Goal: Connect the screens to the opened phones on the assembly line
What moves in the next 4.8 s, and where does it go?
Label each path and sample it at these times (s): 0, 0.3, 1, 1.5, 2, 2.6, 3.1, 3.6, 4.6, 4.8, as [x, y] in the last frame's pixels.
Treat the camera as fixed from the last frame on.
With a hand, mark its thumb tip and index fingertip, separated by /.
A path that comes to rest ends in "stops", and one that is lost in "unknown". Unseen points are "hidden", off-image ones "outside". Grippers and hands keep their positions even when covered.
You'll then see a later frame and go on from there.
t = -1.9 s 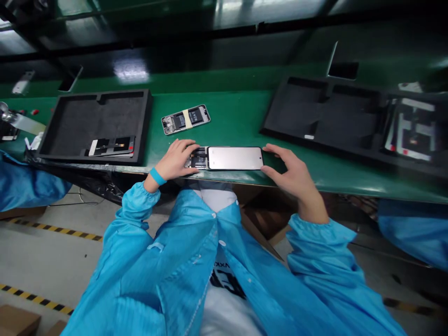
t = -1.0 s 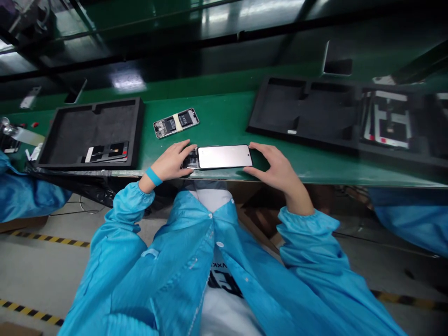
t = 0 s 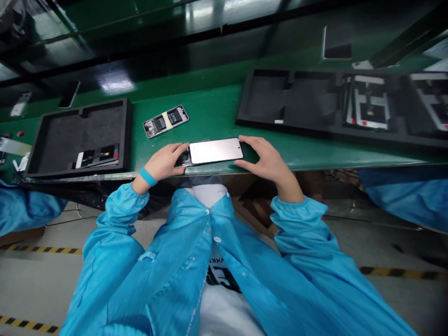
phone screen panel with flex cable: [216, 151] [217, 151] [211, 151] [201, 150] [187, 147] [133, 153] [106, 157] [107, 158] [96, 159] [96, 159]
phone screen panel with flex cable: [371, 101] [371, 101] [371, 101] [371, 101] [371, 101] hidden hidden hidden [368, 86] [375, 85]
left hand: [181, 167]/[188, 145] [180, 167]/[187, 142] [181, 162]/[181, 154] [180, 158]/[169, 158] [175, 153]/[172, 123] unknown
right hand: [233, 162]/[234, 138] [232, 165]/[233, 138] [216, 163]/[206, 134] [212, 162]/[205, 132] [201, 152]/[187, 153] [223, 130]/[220, 131] [232, 138]/[231, 136] [233, 141]/[232, 139] [340, 103]/[376, 92] [341, 102]/[364, 101]

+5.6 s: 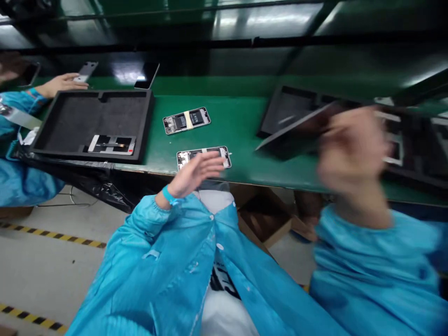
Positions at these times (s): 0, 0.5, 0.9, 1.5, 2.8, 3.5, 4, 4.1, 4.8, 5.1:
phone screen panel with flex cable: [298, 131] [223, 157] [232, 153] [234, 152] [237, 157] [238, 157] [240, 155] stops
left hand: [201, 153]/[216, 157] [197, 149]/[190, 143] [200, 147]/[197, 142] [194, 163]/[189, 149] [188, 171]/[193, 161] [187, 170]/[191, 162] [185, 168]/[191, 160] [186, 168]/[191, 161] [197, 175]/[207, 151] [196, 172]/[208, 147]
right hand: [280, 151]/[265, 154] [237, 148]/[236, 152] [200, 158]/[197, 149] [201, 156]/[195, 155] [205, 160]/[199, 160] [205, 160]/[198, 161] [207, 161]/[201, 159] [209, 160]/[203, 158] [239, 171]/[237, 145] [239, 170]/[237, 147]

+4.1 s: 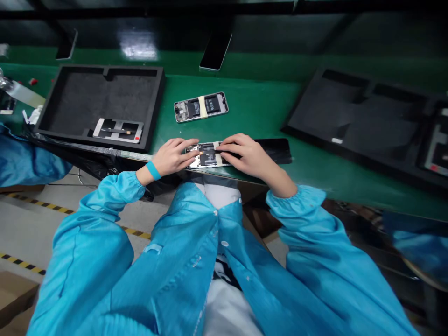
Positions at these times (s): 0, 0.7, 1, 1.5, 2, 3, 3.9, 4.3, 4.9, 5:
phone screen panel with flex cable: [263, 151] [253, 152] [254, 152] [255, 153] [260, 152] [267, 155] [259, 156] stops
opened phone with taped battery: [214, 155] [220, 156] [221, 154] [221, 154] [219, 150] [219, 150] [234, 152] stops
left hand: [194, 161]/[200, 153] [205, 168]/[219, 143] [204, 166]/[220, 139] [209, 167]/[219, 139] [241, 178]/[248, 135] [244, 165]/[266, 138] [210, 164]/[223, 138] [212, 165]/[226, 137] [216, 165]/[232, 137] [214, 165]/[232, 139]
right hand: [221, 154]/[214, 151] [252, 168]/[254, 138] [253, 168]/[254, 141] [252, 172]/[255, 140] [282, 164]/[278, 156] [311, 177]/[325, 153] [268, 172]/[290, 134] [268, 172]/[289, 134] [269, 172]/[284, 137] [270, 172]/[284, 137]

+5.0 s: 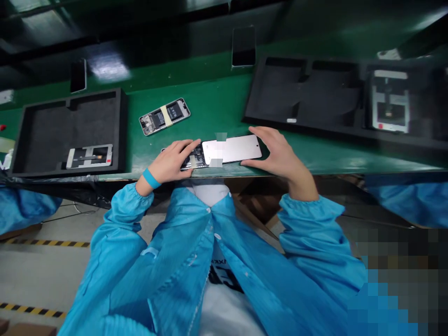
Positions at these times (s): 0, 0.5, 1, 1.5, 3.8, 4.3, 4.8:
phone screen panel with flex cable: [232, 150] [232, 149] [229, 152] [221, 148] hidden hidden [84, 128]
left hand: [190, 168]/[199, 141] [183, 169]/[195, 144] [184, 169]/[185, 150] [181, 151]/[175, 154] unknown

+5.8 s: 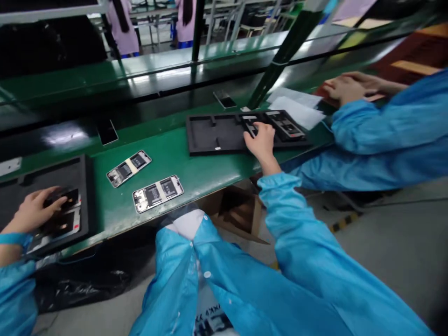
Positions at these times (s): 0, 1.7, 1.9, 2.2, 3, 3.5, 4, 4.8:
phone screen panel with flex cable: [252, 125] [145, 234] [168, 210] [180, 180] [173, 183] [173, 183] [172, 183] [176, 178]
right hand: [244, 135]/[253, 127] [163, 202]/[157, 202] [169, 182]/[166, 185] [182, 165]/[182, 169] [154, 192]/[148, 190] [158, 192]/[152, 194] [156, 194]/[152, 196] [154, 195]/[150, 196]

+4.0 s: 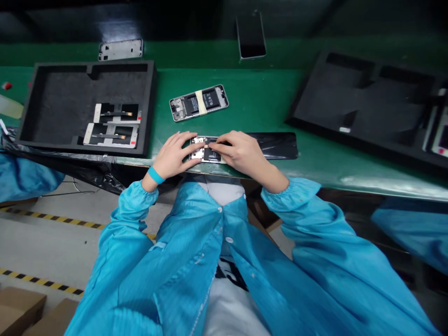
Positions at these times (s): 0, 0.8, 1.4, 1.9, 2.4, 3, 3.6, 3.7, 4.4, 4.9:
phone screen panel with flex cable: [268, 147] [273, 146] [262, 141] [265, 143] [267, 147] [262, 149] [263, 153] stops
left hand: [201, 161]/[204, 144] [198, 160]/[205, 148] [177, 160]/[201, 158] [192, 154]/[201, 143] [197, 159]/[204, 143] [199, 161]/[203, 133] [200, 161]/[206, 138] [200, 161]/[206, 138] [200, 161]/[207, 145] [198, 158]/[203, 133]

